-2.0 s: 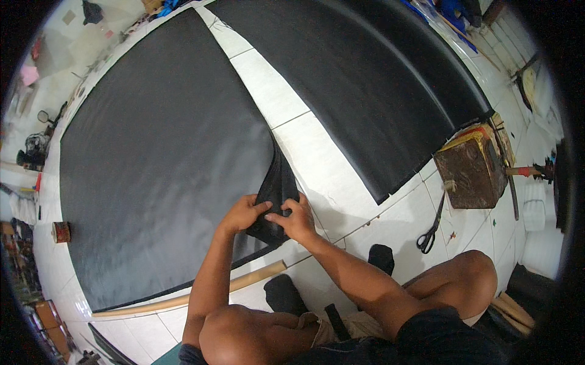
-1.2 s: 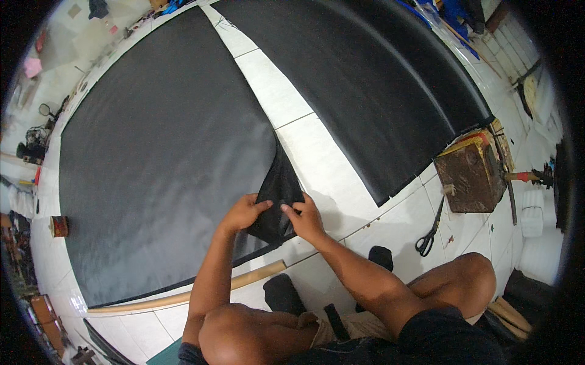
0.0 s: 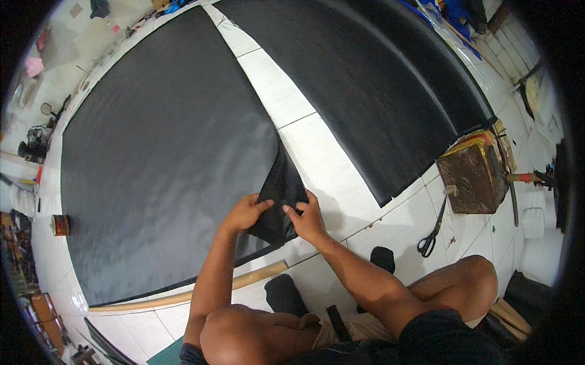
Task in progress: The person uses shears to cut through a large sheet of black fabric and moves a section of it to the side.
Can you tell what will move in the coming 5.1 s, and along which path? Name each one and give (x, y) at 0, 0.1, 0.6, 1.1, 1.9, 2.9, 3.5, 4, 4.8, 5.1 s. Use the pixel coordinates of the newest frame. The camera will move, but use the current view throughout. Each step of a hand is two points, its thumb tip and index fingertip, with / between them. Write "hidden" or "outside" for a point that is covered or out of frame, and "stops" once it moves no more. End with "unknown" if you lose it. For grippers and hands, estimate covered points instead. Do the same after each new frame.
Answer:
right hand: (281, 210)/(294, 198) (282, 206)/(299, 189) (281, 213)/(292, 211) (276, 215)/(290, 210) (285, 208)/(295, 205) (275, 216)/(288, 206) (277, 214)/(288, 212) (272, 217)/(287, 209) (280, 215)/(292, 204) (271, 214)/(288, 197)

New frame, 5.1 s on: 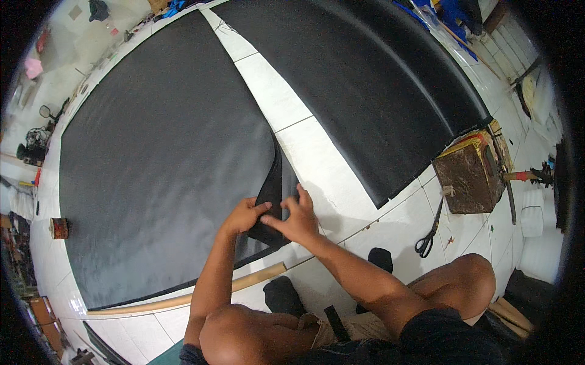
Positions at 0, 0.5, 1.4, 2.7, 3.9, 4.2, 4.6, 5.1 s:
right hand: (270, 216)/(288, 199) (274, 213)/(291, 196) (281, 216)/(293, 205) (278, 210)/(292, 189) (276, 210)/(293, 187) (276, 218)/(288, 210) (269, 218)/(283, 202) (275, 210)/(290, 189)

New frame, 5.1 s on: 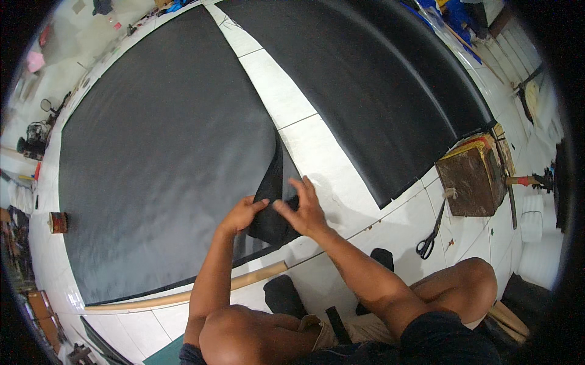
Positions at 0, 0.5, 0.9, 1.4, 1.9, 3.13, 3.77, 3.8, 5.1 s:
right hand: (277, 208)/(293, 187) (286, 203)/(298, 187) (274, 216)/(288, 203) (266, 219)/(282, 195) (266, 209)/(286, 188) (268, 217)/(283, 200) (274, 216)/(288, 199) (276, 215)/(289, 198) (292, 199)/(307, 187)

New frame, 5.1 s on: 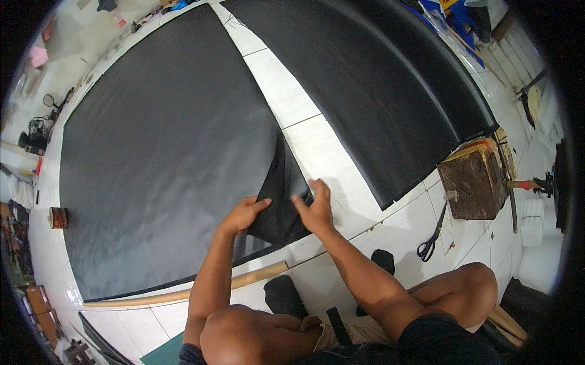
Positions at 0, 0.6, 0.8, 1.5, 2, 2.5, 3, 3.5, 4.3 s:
large cut black fabric sheet: (168, 156) (167, 157) (168, 157) (169, 157) (167, 158) (169, 157) (166, 157) (161, 158) (158, 147)
right hand: (293, 199)/(308, 187) (300, 196)/(313, 179) (269, 216)/(284, 199) (272, 215)/(287, 208) (277, 205)/(292, 190) (304, 188)/(320, 181) (275, 213)/(290, 209) (315, 180)/(324, 182) (388, 204)/(390, 196)

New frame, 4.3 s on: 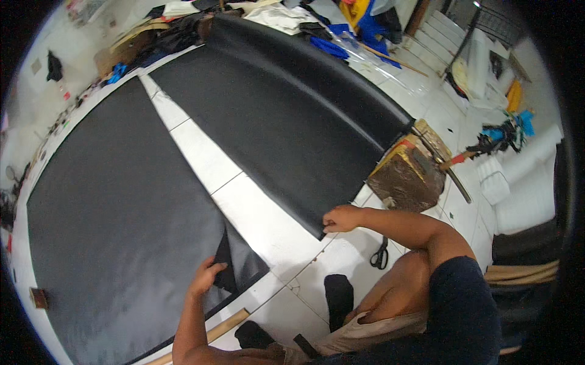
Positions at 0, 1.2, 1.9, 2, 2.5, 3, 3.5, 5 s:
large cut black fabric sheet: (119, 224) (112, 236) (126, 227) stops
left hand: (227, 264)/(227, 261) (254, 281)/(246, 264) (251, 292)/(240, 273) (251, 292)/(240, 272) (250, 292)/(240, 273) (249, 293)/(239, 273) (249, 294)/(236, 273) (212, 307)/(191, 297)
right hand: (331, 234)/(333, 226) (333, 227)/(337, 218) (325, 225)/(327, 216) (325, 226)/(327, 217) (322, 227)/(324, 218) (321, 229)/(322, 219) (312, 235)/(314, 225) (315, 237)/(318, 227)

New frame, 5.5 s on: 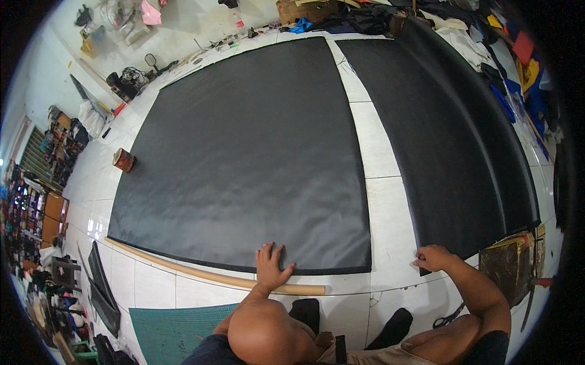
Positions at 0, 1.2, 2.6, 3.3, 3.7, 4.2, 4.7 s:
left hand: (293, 266)/(281, 246) (291, 267)/(281, 248) outside outside outside outside (81, 335)/(84, 339)
right hand: (414, 265)/(420, 260) (414, 265)/(420, 260) (483, 333)/(482, 329) (442, 342)/(457, 336) (192, 363)/(238, 364) (87, 208)/(104, 208) (95, 268)/(108, 279)

